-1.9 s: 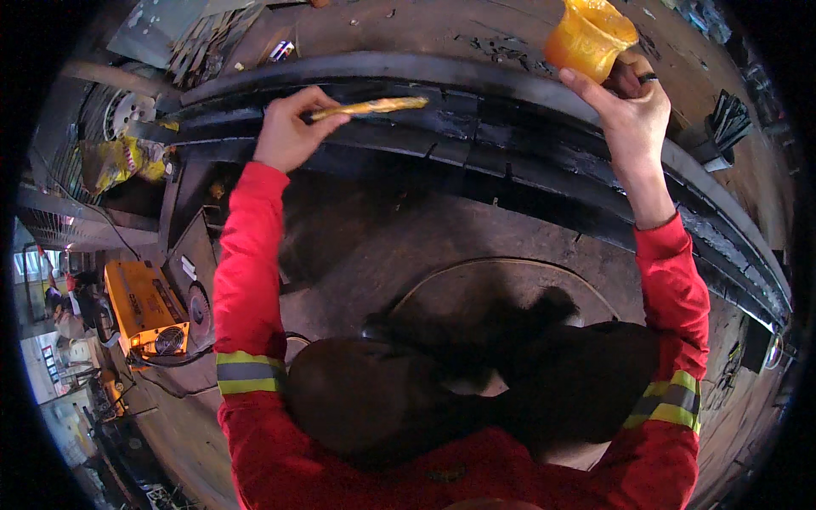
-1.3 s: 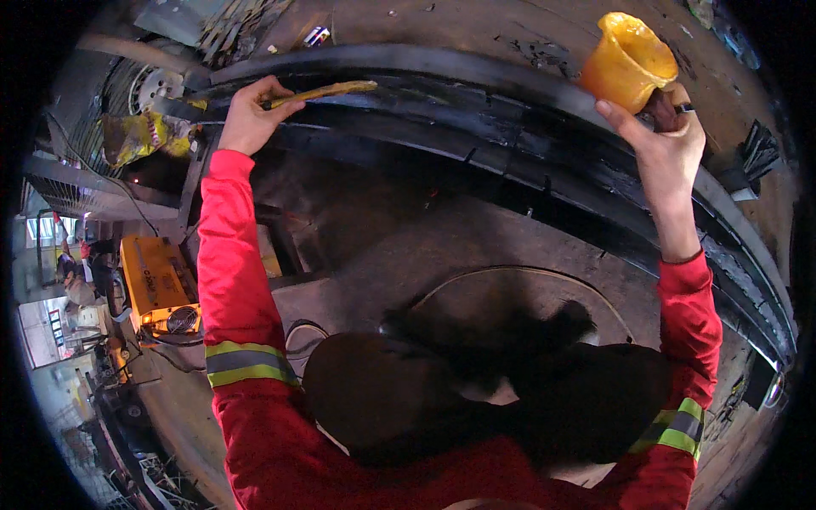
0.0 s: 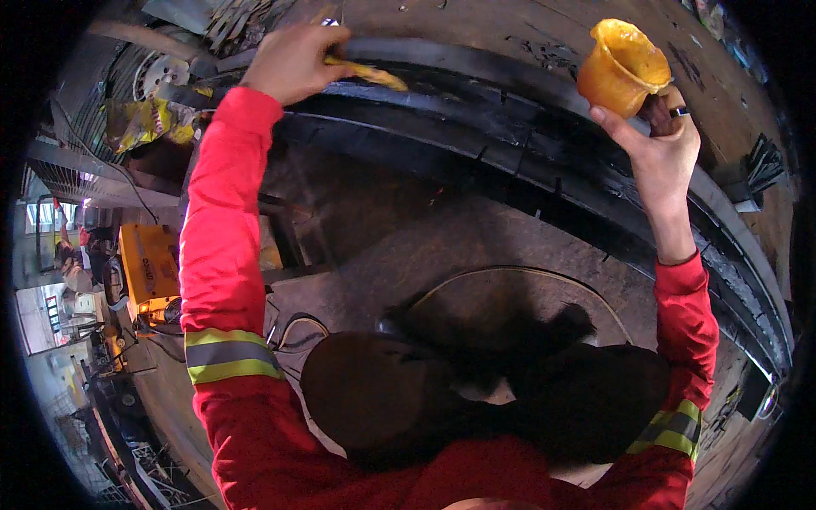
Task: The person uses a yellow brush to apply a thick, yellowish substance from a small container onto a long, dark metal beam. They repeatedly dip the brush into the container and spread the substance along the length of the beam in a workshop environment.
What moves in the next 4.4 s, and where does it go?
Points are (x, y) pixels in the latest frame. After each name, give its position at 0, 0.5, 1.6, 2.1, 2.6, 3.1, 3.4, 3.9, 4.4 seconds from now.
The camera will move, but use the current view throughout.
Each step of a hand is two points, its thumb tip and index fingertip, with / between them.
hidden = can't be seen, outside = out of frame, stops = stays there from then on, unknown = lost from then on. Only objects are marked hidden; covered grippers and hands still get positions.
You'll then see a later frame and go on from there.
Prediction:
yellow paintbrush: (360, 71) (418, 70) (364, 90) (340, 79) (431, 86) (467, 95) (480, 107) (493, 114) (499, 106)
small yellow-orange container: (622, 69) (635, 77) (626, 77) (624, 79) (627, 80) (634, 85) (633, 85) (628, 88) (643, 88)
left hand: (349, 69)/(339, 46) (397, 70)/(382, 47) (344, 97)/(323, 86) (320, 85)/(299, 82) (408, 90)/(383, 73) (450, 99)/(425, 82) (460, 113)/(434, 97) (477, 120)/(469, 98) (478, 114)/(465, 92)
right hand: (597, 110)/(625, 76) (608, 117)/(637, 82) (599, 119)/(628, 85) (597, 120)/(625, 87) (599, 121)/(630, 87) (607, 123)/(637, 92) (606, 126)/(635, 93) (606, 127)/(636, 96) (614, 126)/(643, 94)

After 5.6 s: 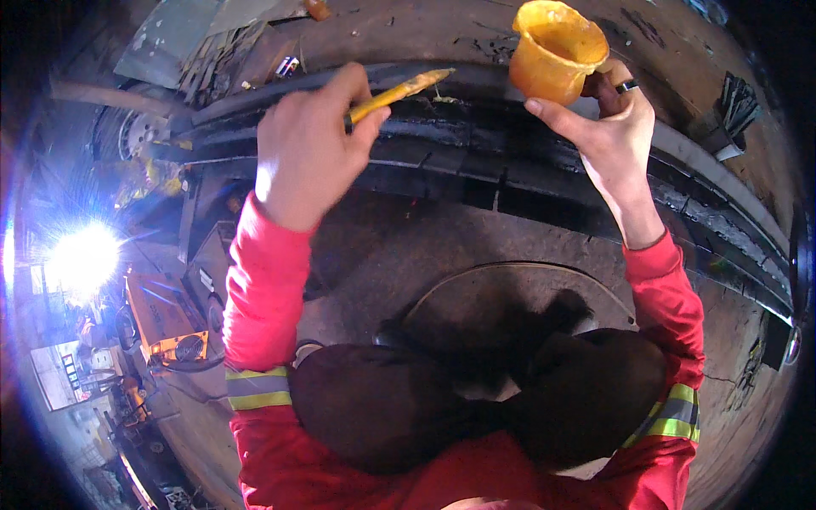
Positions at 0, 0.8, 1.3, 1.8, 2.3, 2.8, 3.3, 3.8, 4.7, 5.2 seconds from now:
yellow paintbrush: (395, 94) (345, 112) (362, 127) (251, 131) (256, 128) (234, 130) (325, 131) (394, 118) (365, 139) (430, 119)
small yellow-orange container: (556, 54) (557, 47) (560, 53) (558, 56) (560, 56) (557, 60) (584, 71) (620, 94) (609, 97) (703, 123)
left hand: (383, 113)/(359, 104) (324, 138)/(312, 131) (346, 167)/(339, 165) (252, 157)/(241, 149) (240, 148)/(234, 160) (231, 140)/(217, 140) (299, 156)/(286, 156) (370, 125)/(353, 122) (345, 155)/(325, 160) (414, 132)/(397, 125)
right hand: (535, 102)/(562, 61) (535, 91)/(562, 55) (540, 98)/(567, 60) (540, 100)/(565, 57) (540, 100)/(567, 58) (534, 106)/(562, 65) (560, 115)/(588, 81) (591, 131)/(622, 100) (584, 135)/(614, 97) (676, 159)/(694, 123)

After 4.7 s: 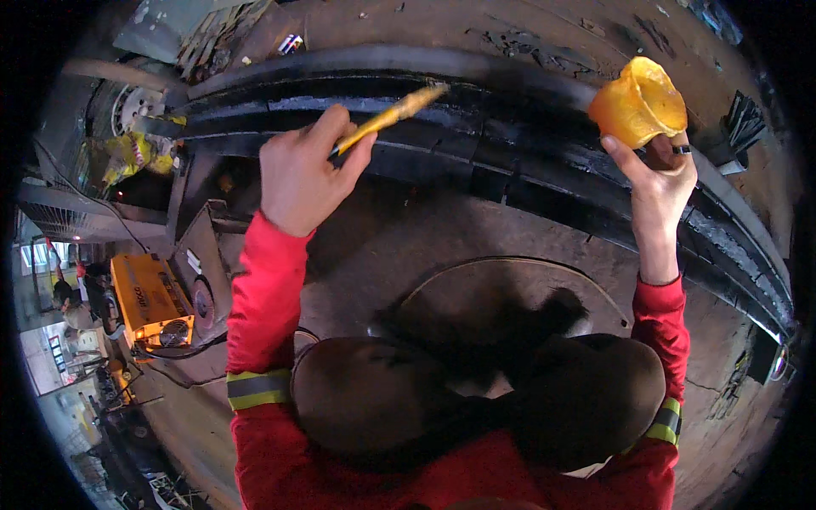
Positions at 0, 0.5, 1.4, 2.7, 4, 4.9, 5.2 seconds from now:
yellow paintbrush: (385, 119) (456, 104) (679, 275) (623, 221) (524, 94) (567, 123) (635, 115)
small yellow-orange container: (637, 105) (725, 143) (657, 237) (658, 238) (672, 240) (710, 178) (692, 163)
left hand: (361, 133)/(340, 137) (438, 115)/(421, 106) (634, 270)/(663, 258) (600, 200)/(574, 192) (504, 83)/(477, 70) (541, 121)/(524, 102) (600, 103)/(586, 89)
right hand: (609, 138)/(641, 105) (697, 173)/(715, 141) (641, 280)/(680, 239) (644, 275)/(673, 246) (648, 269)/(676, 244) (690, 213)/(715, 185) (678, 194)/(699, 175)

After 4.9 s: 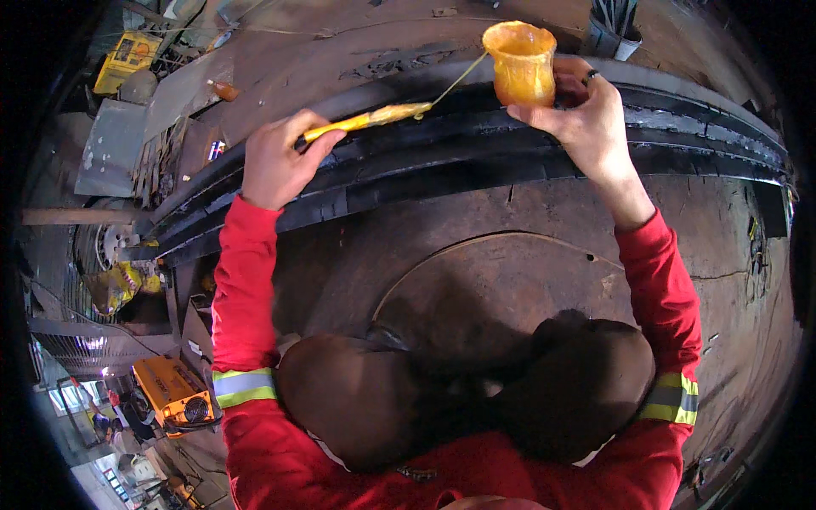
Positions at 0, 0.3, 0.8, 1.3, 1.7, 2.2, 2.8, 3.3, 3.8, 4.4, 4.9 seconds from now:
yellow paintbrush: (366, 120) (387, 79) (338, 133) (317, 147) (368, 116) (312, 155) (302, 145) (309, 133) (320, 142) (301, 153) (304, 155)
small yellow-orange container: (520, 65) (512, 68) (572, 106) (662, 116) (653, 131) (633, 126) (619, 131) (621, 131) (620, 134) stops
left hand: (340, 134)/(326, 128) (342, 96)/(337, 93) (306, 152)/(299, 149) (297, 162)/(284, 161) (345, 128)/(327, 126) (300, 164)/(286, 164) (281, 157)/(266, 156) (286, 147)/(272, 148) (304, 160)/(293, 166) (289, 163)/(270, 166) (295, 181)/(278, 187)
right hand: (516, 110)/(540, 68) (512, 104)/(533, 73) (559, 143)/(579, 111) (643, 148)/(660, 120) (636, 160)/(656, 131) (617, 158)/(637, 125) (606, 163)/(624, 129) (605, 165)/(624, 130) (603, 167)/(622, 132) stops

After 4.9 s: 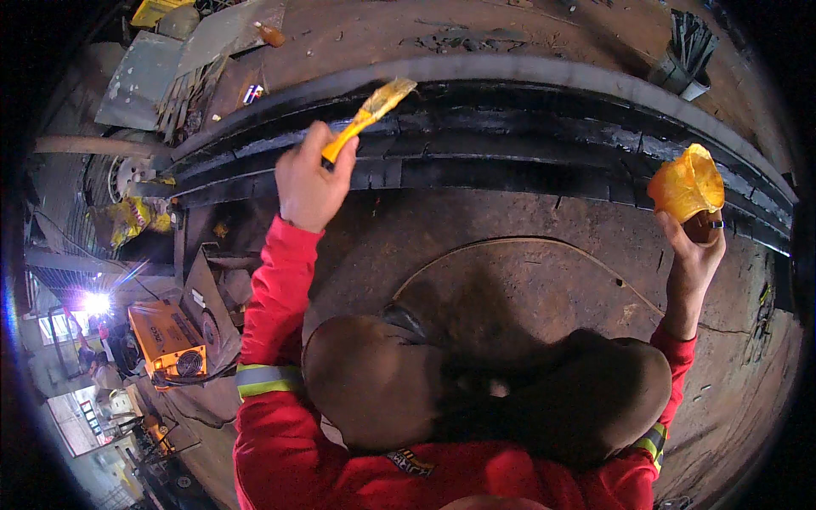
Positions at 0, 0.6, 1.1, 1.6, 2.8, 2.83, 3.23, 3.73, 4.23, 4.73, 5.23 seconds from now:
yellow paintbrush: (366, 117) (350, 115) (368, 111) (440, 104) (420, 109) (414, 114) (463, 150) (486, 121) (469, 99) (383, 125) hidden
small yellow-orange container: (686, 184) (690, 189) (686, 186) (691, 189) (690, 190) (693, 190) (694, 192) (695, 194) (701, 196) (727, 161) hidden
left hand: (350, 144)/(330, 147) (332, 140)/(314, 146) (354, 128)/(330, 130) (410, 122)/(398, 111) (402, 129)/(383, 129) (395, 132)/(376, 134) (439, 162)/(418, 165) (460, 146)/(441, 143) (443, 101)/(439, 89) (354, 160)/(342, 157) unknown
right hand: (666, 211)/(687, 182) (667, 216)/(688, 184) (664, 216)/(691, 182) (664, 219)/(692, 182) (662, 219)/(693, 182) (663, 221)/(694, 184) (663, 222)/(695, 185) (668, 223)/(698, 186) (674, 224)/(703, 191) (700, 192)/(719, 167) unknown

